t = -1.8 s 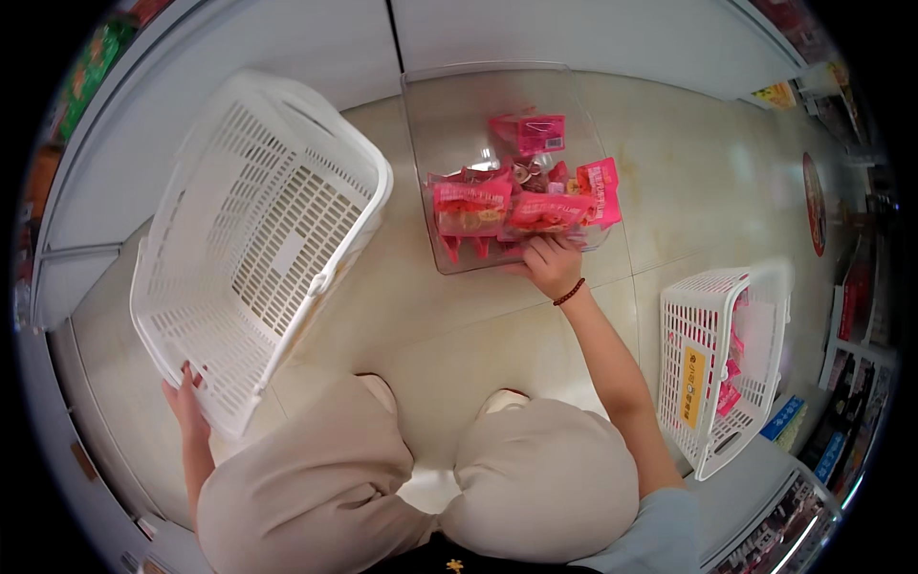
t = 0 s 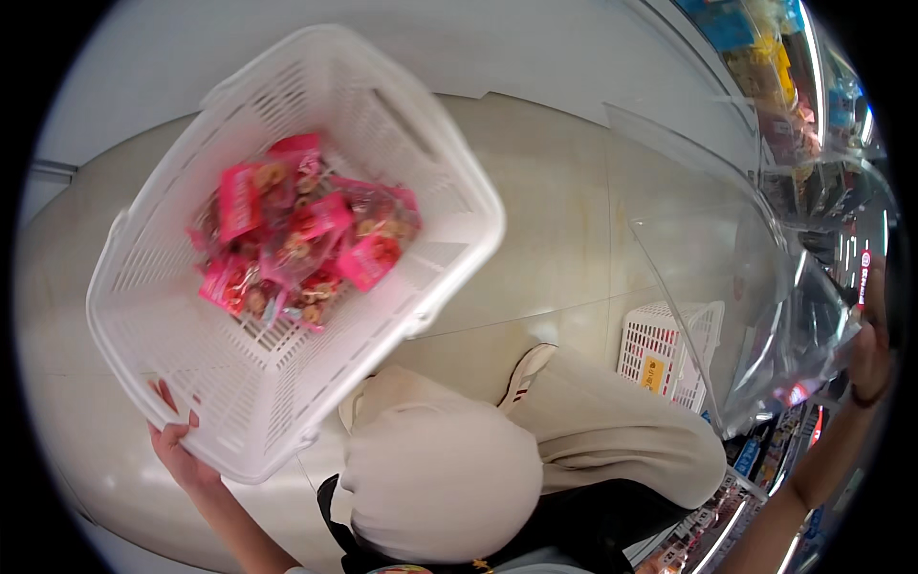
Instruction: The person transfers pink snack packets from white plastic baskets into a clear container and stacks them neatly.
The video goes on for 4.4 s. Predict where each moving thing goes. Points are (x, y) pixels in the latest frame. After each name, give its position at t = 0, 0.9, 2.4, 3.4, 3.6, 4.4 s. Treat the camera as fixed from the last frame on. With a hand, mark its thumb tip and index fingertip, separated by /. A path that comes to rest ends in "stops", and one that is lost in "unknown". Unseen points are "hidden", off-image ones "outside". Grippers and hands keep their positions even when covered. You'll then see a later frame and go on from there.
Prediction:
white plastic basket: (291, 251) (147, 139) stops
clear plastic container: hidden (402, 218) (389, 163) stops
pile of pink snack packets: (301, 237) (148, 156) stops
pink snack packet: hidden hidden hidden (654, 67) (432, 109) (432, 126)
left hand: (194, 429)/(168, 387) (144, 441)/(110, 425) (310, 275)/(320, 268) (517, 106)/(498, 86) (420, 121)/(423, 126) (425, 110)/(434, 121)

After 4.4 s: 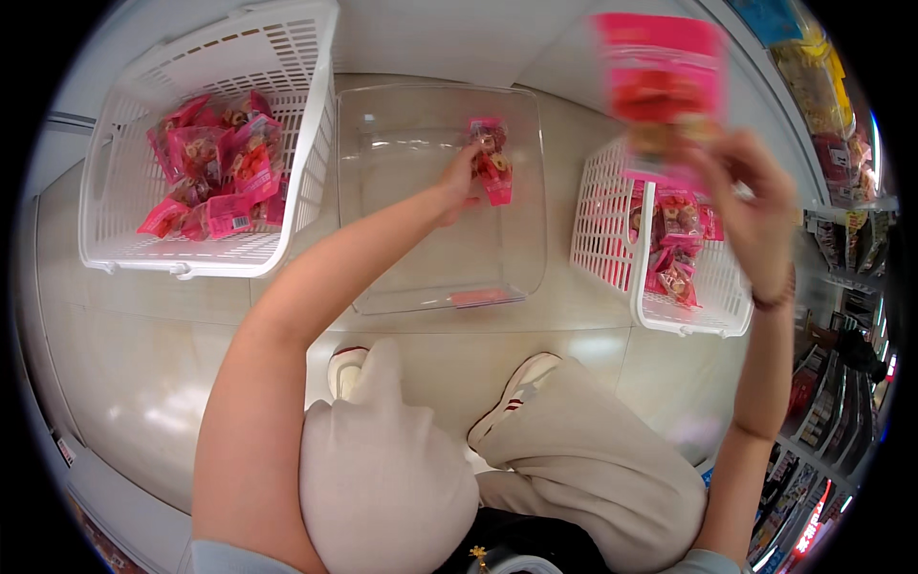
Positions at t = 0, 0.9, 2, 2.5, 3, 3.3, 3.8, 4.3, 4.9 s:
pink snack packet: (491, 159) (512, 159) stops
pink snack packet: (663, 98) (466, 152) (485, 160) stops
pink snack packet: hidden hidden (683, 84) (421, 127) (392, 139) (414, 160) (440, 147) (454, 147) (450, 148)
pink snack packet: hidden hidden hidden hidden hidden hidden hidden (763, 153) (446, 125)
left hand: (485, 137)/(493, 147) (404, 151)/(397, 151) (439, 120)/(433, 114) (465, 184)/(386, 94) (425, 147)/(396, 142) (465, 190)/(415, 145) (465, 186)/(424, 121) (479, 130)/(452, 116) (470, 115)/(440, 84)
right hand: (706, 159)/(711, 161) (462, 204)/(461, 196) (693, 146)/(695, 143) (488, 139)/(493, 135) (684, 152)/(690, 152) (625, 223)/(627, 232) (642, 241)/(641, 249) (799, 197)/(797, 194) (608, 197)/(599, 181)

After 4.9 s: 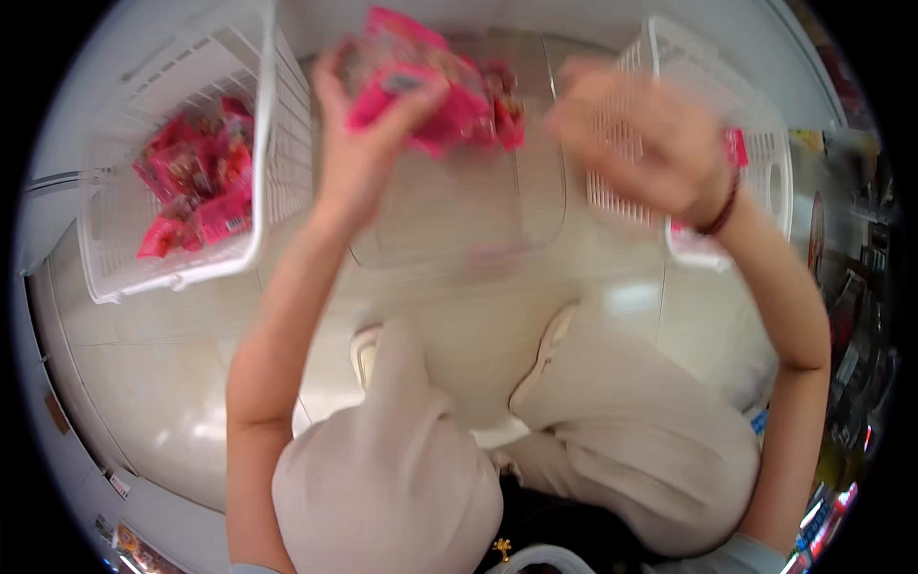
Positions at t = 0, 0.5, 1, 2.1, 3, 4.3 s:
pink snack packet: (409, 83) (380, 99) (399, 119) (436, 145) stops
pink snack packet: hidden hidden hidden (442, 137) (394, 126) (403, 117)
left hand: (438, 68)/(405, 46) (385, 119)/(369, 104) (408, 157)/(413, 121) (449, 224)/(399, 194) (461, 191)/(413, 158) (465, 219)/(469, 189)
right hand: (607, 128)/(591, 110) (658, 183)/(657, 176) (678, 216)/(683, 204) (518, 66)/(490, 80) (411, 77)/(439, 82) (708, 209)/(716, 200)

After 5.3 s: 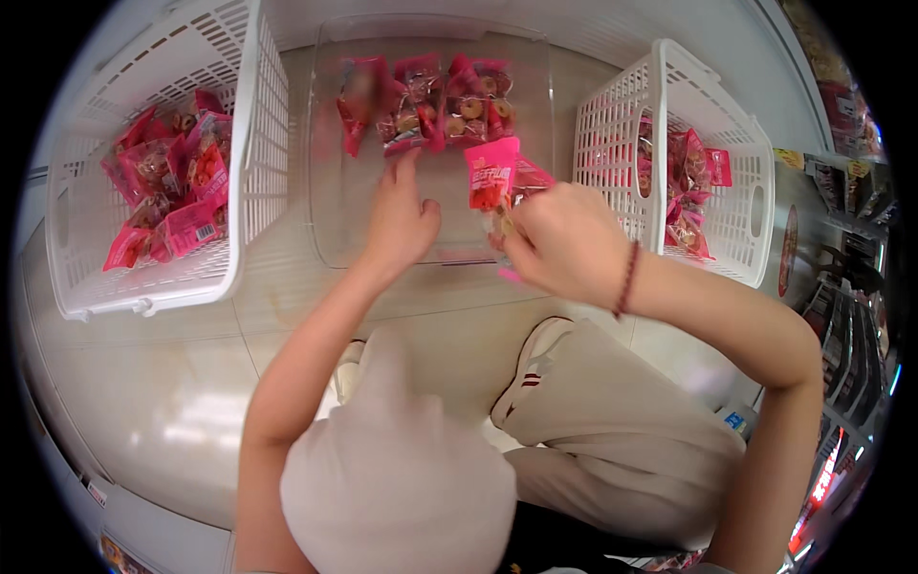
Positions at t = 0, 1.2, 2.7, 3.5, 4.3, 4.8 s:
pink snack packet: (502, 194) (504, 201) (520, 161) stops
pink snack packet: hidden hidden (465, 142) (500, 136) (491, 155) (491, 155)
pink snack packet: hidden hidden hidden hidden (604, 145) (688, 119)
left hand: (442, 205)/(430, 150) (516, 266)/(499, 173) (469, 219)/(466, 219) (496, 200)/(467, 153) (394, 289)/(363, 242) (469, 267)/(435, 223)
right hand: (532, 231)/(548, 235) (677, 196)/(689, 201) (533, 176)/(519, 164) (627, 135)/(612, 121) (619, 128)/(614, 110) (731, 126)/(720, 110)

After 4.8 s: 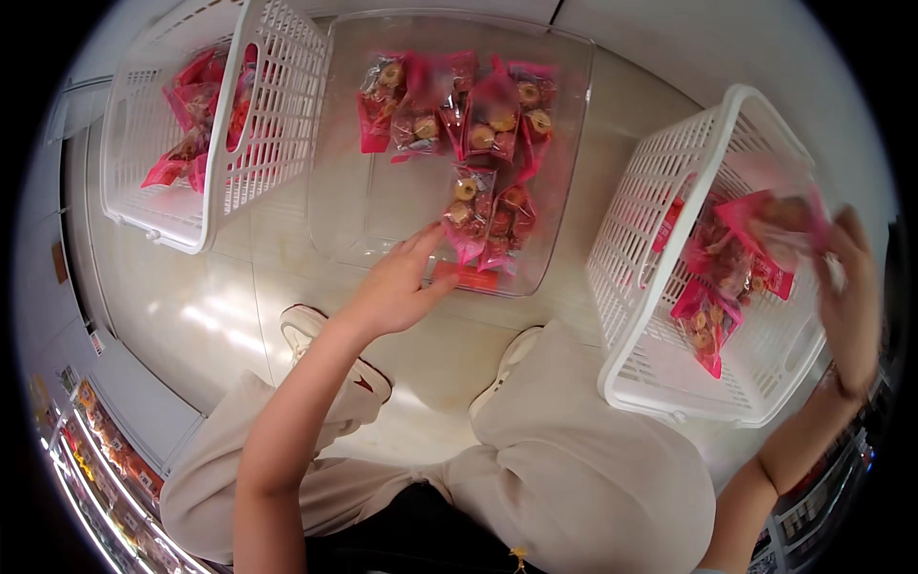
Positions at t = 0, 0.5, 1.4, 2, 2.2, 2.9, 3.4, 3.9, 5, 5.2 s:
pink snack packet: (775, 222) (388, 181) (378, 192) (360, 175) (360, 183) (359, 179) (389, 217) (398, 211) stops
pink snack packet: (671, 190) (671, 190) (671, 190) (621, 163) (627, 173) (635, 177) (628, 173) (695, 222) (393, 175) (326, 181)
left hand: (467, 282)/(456, 224) (402, 270)/(375, 200) (360, 163)/(369, 169) (406, 189)/(316, 161) (397, 191)/(316, 167) (392, 201)/(344, 161) (384, 216)/(397, 190) (388, 189)/(388, 168) (426, 249)/(363, 129) (336, 216)/(337, 145)
right hand: (817, 255)/(813, 230) (463, 90)/(474, 80) (814, 173)/(776, 198) (642, 187)/(639, 199) (640, 199)/(637, 208) (647, 206)/(643, 206) (643, 208)/(639, 201) (729, 235)/(723, 214) (455, 298)/(449, 269) (472, 290)/(464, 249)

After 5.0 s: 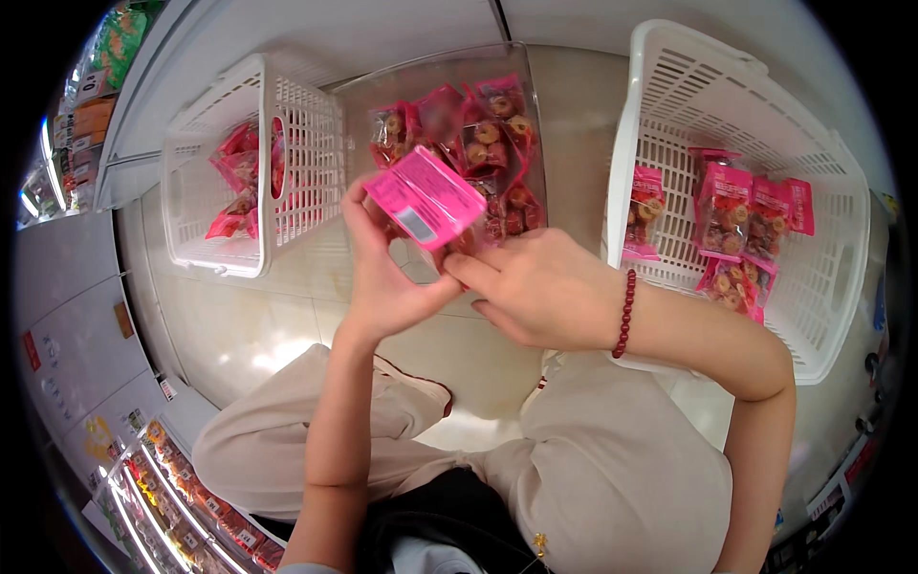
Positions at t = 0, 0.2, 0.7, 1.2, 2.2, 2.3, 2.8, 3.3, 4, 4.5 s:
pink snack packet: (427, 205) (375, 222) (408, 237) (413, 211) hidden hidden hidden (391, 204) stops
pink snack packet: (724, 211) (724, 211) (724, 211) (724, 211) (672, 196) (685, 192) (371, 249) (332, 227) (368, 298) (360, 252)
left hand: (468, 265)/(393, 170) (387, 251)/(378, 190) (413, 241)/(427, 208) (429, 218)/(419, 204) (409, 208)/(369, 194) (387, 207)/(345, 190) (343, 229)/(380, 191) (354, 226)/(325, 181) (378, 343)/(318, 294) (389, 286)/(362, 227)
right hand: (498, 303)/(488, 277) (508, 291)/(495, 254) (501, 299)/(492, 267) (600, 187)/(600, 160) (710, 181)/(713, 153) (734, 184)/(737, 163) (494, 351)/(450, 317) (509, 316)/(491, 246) (434, 350)/(414, 270) (432, 361)/(418, 293)

